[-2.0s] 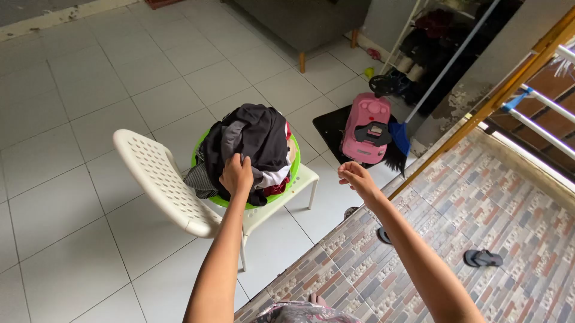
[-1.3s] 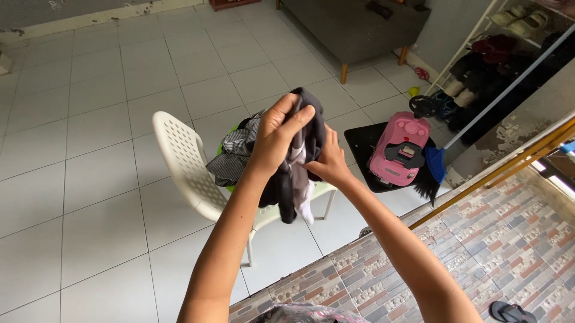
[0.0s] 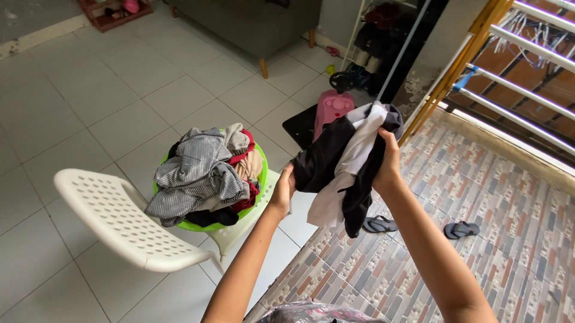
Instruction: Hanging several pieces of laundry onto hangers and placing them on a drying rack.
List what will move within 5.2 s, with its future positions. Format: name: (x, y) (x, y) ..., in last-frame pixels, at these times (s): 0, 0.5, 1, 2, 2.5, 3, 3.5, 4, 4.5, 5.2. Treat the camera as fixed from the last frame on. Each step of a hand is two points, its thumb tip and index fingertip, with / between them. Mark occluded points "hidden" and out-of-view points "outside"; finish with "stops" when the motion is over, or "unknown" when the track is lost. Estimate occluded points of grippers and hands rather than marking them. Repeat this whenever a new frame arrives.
black T-shirt with white and grey band: (346, 166) (342, 220) (374, 246) (491, 251) (461, 257) outside (469, 200) (475, 208) (522, 156) (534, 160)
left hand: (290, 164)/(305, 158) (361, 176)/(366, 180) (415, 211)/(424, 207) (448, 205)/(468, 194) (430, 215)/(446, 203) (520, 105)/(534, 96) (429, 156)/(429, 156) (468, 146)/(467, 152) (555, 123)/(539, 128) (538, 108)/(541, 105)
right hand: (381, 130)/(360, 126) (375, 199)/(391, 181) (422, 226)/(427, 221) (555, 275)/(550, 262) (516, 267)/(511, 262) outside (524, 198)/(515, 193) (547, 171)/(544, 170) outside outside

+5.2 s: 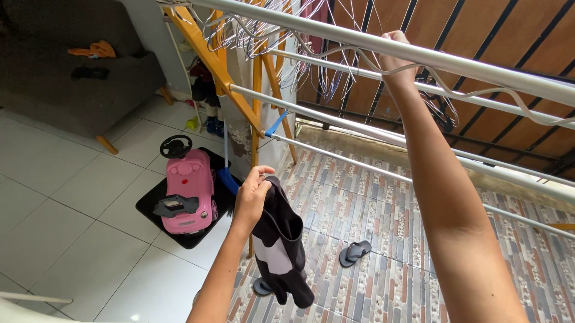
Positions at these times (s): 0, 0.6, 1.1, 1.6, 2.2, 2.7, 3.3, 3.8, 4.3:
black T-shirt with white and grey band: (280, 244) (274, 238) (272, 233) (279, 251) (284, 256) (284, 288) outside outside outside
thin wire hanger: (377, 22) (409, 27) (435, 42) (431, 150) (304, 221) (311, 253) (381, 285) outside outside
left hand: (268, 181)/(272, 175) (275, 181)/(280, 181) (278, 193)/(284, 191) (284, 198)/(290, 198) (299, 208)/(314, 204) (310, 238)/(329, 240) (379, 284)/(401, 287) (449, 314)/(481, 308) (434, 275)/(447, 264)
right hand: (382, 39)/(381, 45) (424, 37)/(415, 46) (469, 34)/(456, 45) (452, 195)/(440, 219) (355, 291)/(352, 294) (329, 276)/(325, 300) (414, 303)/(406, 321) outside outside

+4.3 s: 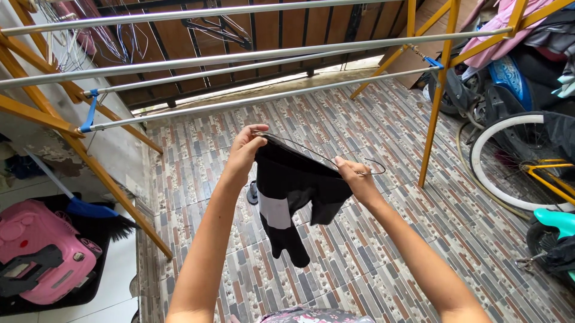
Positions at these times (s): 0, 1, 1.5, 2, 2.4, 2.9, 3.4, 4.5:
black T-shirt with white and grey band: (296, 190) (314, 214) (309, 206) (308, 206) (306, 214) (332, 157) (322, 211) (318, 201)
thin wire hanger: (314, 157) (316, 186) (342, 164) (333, 168) (321, 175) (341, 86) (319, 188) (353, 161)
left hand: (264, 138)/(267, 127) (290, 184)/(290, 179) (267, 196)/(263, 195) (275, 181)/(258, 168) (277, 175)/(266, 176) (281, 106)/(273, 105) (280, 189)/(275, 190) (267, 163)/(262, 150)
right hand: (339, 159)/(344, 176) (317, 177)/(333, 188) (342, 155)/(346, 164) (337, 161)/(338, 168) (346, 196)/(346, 178) (419, 86)/(423, 91) (363, 201)/(364, 200) (357, 152)/(360, 160)

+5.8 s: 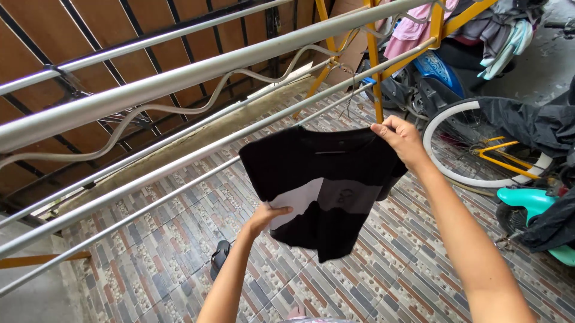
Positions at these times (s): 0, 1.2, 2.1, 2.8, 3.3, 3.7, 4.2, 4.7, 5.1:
black T-shirt with white and grey band: (322, 188) (356, 4) outside (394, 3) (392, 7) outside outside outside hidden
thin wire hanger: (341, 130) hidden outside outside outside outside outside hidden hidden
left hand: (292, 208)/(285, 187) outside (333, 63)/(326, 75) (337, 48)/(332, 54) (334, 49)/(328, 55) (328, 46)/(320, 50) (290, 73)/(280, 71) (235, 143)/(223, 141) (211, 269)/(196, 272)
right hand: (374, 125)/(381, 134) outside outside outside outside outside (307, 31)/(309, 33) (248, 78)/(244, 83) (202, 163)/(197, 169)

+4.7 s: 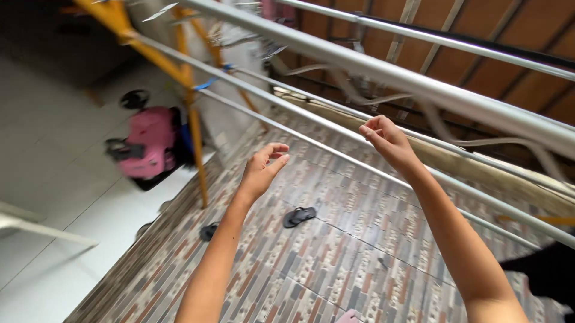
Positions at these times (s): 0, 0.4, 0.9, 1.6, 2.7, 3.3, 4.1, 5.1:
left hand: (287, 159)/(286, 150) (178, 197)/(177, 188) (45, 261)/(45, 253) outside outside outside outside outside
right hand: (363, 129)/(364, 130) (245, 144)/(247, 145) (115, 177)/(123, 178) outside/(1, 186) outside outside outside outside

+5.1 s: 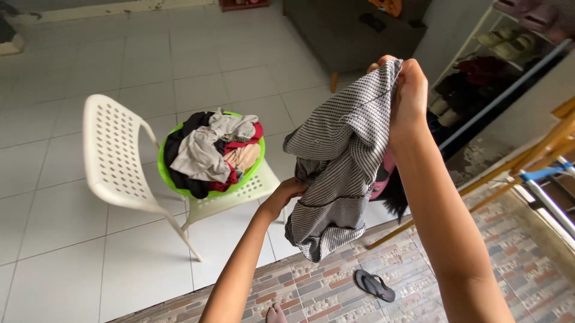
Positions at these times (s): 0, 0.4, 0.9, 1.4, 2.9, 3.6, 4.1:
black-and-white striped shorts: (340, 161) (402, 197) (428, 270) (449, 302) (429, 278) (567, 236) (419, 272)
left hand: (300, 182)/(310, 181) (337, 175)/(345, 171) (462, 236)/(457, 238) (451, 252)/(446, 253) (414, 197)/(413, 188) (488, 150)/(509, 139) (385, 222)/(398, 217)
right hand: (400, 63)/(382, 60) (521, 143)/(510, 145) (485, 247)/(467, 213) (515, 260)/(507, 256) (476, 293)/(485, 311) outside (508, 312)/(504, 303)

